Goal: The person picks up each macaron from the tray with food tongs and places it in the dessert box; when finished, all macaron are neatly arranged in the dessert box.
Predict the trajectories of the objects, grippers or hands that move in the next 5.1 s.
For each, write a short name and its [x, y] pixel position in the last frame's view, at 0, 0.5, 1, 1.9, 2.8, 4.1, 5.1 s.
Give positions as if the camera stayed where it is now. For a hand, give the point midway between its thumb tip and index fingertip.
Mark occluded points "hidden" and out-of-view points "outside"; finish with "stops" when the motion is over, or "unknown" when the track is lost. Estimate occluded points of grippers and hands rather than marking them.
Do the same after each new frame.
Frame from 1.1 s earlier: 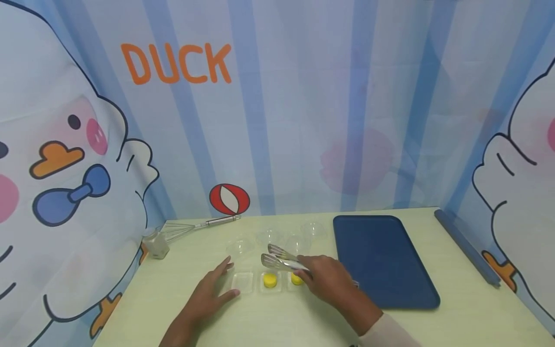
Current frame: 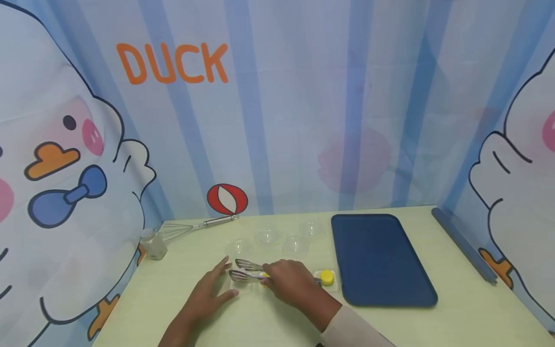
metal food tongs: [271, 277] [267, 276] [266, 277] [292, 267] [353, 265] [428, 264] [446, 267]
right hand: [266, 271] [264, 272] [263, 273] [282, 261] [339, 251] [409, 251] [428, 254]

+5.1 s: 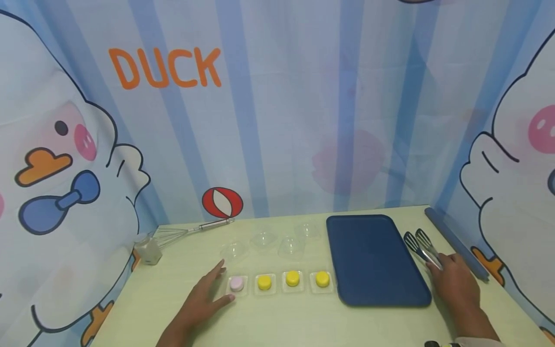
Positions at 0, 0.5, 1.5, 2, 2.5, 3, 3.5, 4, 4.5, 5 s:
clear plastic dome lid: [306, 231] [306, 231] [306, 231] [306, 231] [306, 231] [306, 231] [306, 231] [312, 228] [317, 225] [316, 230]
left hand: [232, 269] [232, 268] [264, 244] [283, 233] [295, 228] [301, 224] [303, 225] [307, 223] [305, 214] [304, 223]
right hand: [422, 253] [422, 256] [365, 234] [336, 228] [322, 220] [316, 221] [313, 223] [316, 220] [319, 215] [318, 222]

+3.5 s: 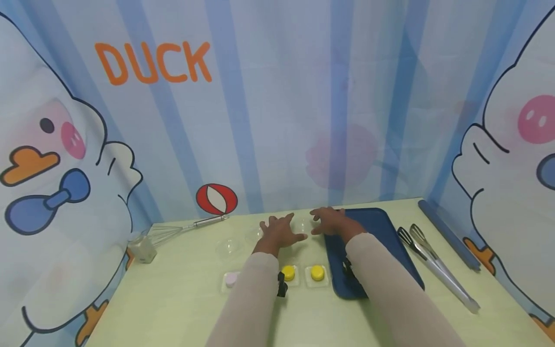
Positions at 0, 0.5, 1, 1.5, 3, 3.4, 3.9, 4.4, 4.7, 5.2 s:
clear plastic dome lid: [303, 227] [306, 223] [312, 219] [310, 224] [312, 241] [313, 252] [315, 262] [316, 266] stops
left hand: [298, 220] [302, 218] [300, 209] [299, 219] [302, 238] [303, 245] [306, 255] [306, 258] stops
right hand: [308, 218] [311, 215] [314, 210] [313, 217] [315, 234] [317, 244] [316, 252] [317, 256] stops

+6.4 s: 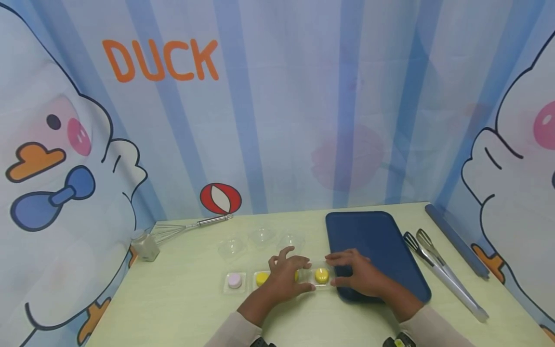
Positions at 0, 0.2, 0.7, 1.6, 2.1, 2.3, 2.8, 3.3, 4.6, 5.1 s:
left hand: [309, 270] [309, 269] [309, 267] [285, 240] [280, 237] stops
right hand: [323, 265] [323, 265] [323, 263] [312, 246] [305, 234] [302, 234] [299, 233] [299, 233] [298, 238] [297, 237]

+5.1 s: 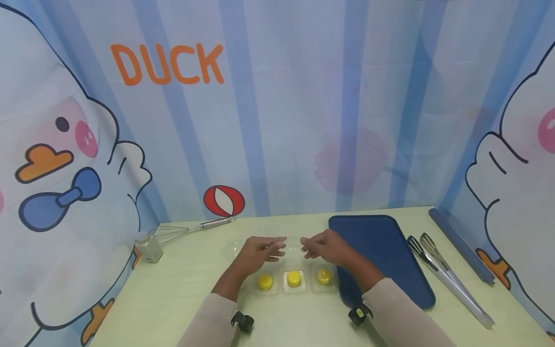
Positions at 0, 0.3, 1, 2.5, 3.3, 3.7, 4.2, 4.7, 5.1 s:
clear plastic dome lid: [294, 249] [292, 250] [293, 261] [295, 275] stops
left hand: [284, 237] [282, 240] [286, 254] [287, 270] [287, 272] [287, 271] [280, 261] [270, 244] [267, 237]
right hand: [300, 240] [298, 241] [299, 250] [300, 266] [300, 269] [300, 268] [299, 263] [294, 252] [288, 243]

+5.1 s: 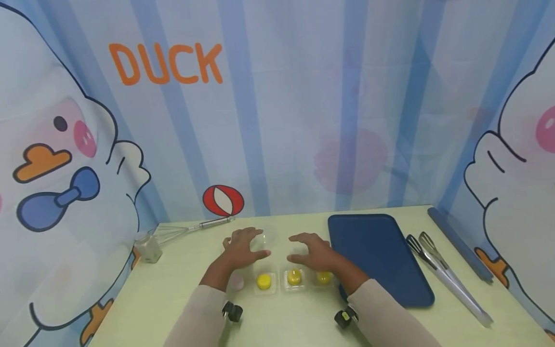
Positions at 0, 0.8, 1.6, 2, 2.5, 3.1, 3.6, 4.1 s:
right hand: [288, 242] [278, 236] [276, 235] [276, 236] [279, 233] [280, 232] [281, 234] [280, 239]

